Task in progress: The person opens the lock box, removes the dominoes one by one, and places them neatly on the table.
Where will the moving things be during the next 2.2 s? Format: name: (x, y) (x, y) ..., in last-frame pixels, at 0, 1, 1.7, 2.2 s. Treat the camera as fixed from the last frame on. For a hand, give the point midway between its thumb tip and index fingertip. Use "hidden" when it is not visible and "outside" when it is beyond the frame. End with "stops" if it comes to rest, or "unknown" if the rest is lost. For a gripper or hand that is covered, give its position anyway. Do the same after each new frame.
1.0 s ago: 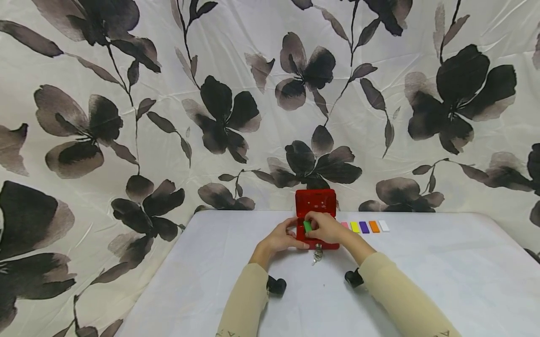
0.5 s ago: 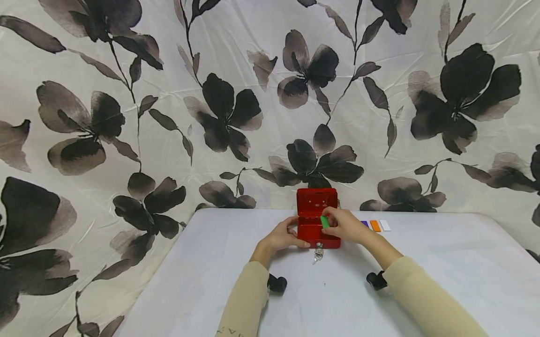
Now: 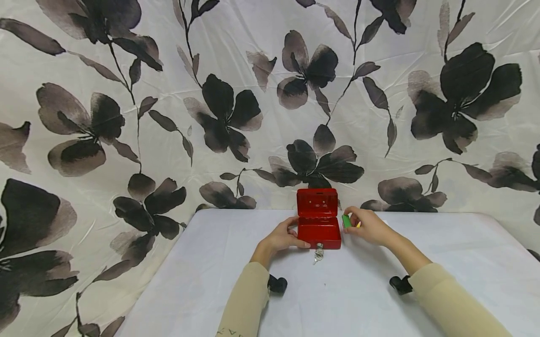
green domino: (347, 221) (397, 219) (396, 225) (395, 224)
right hand: (335, 222) (385, 221) stops

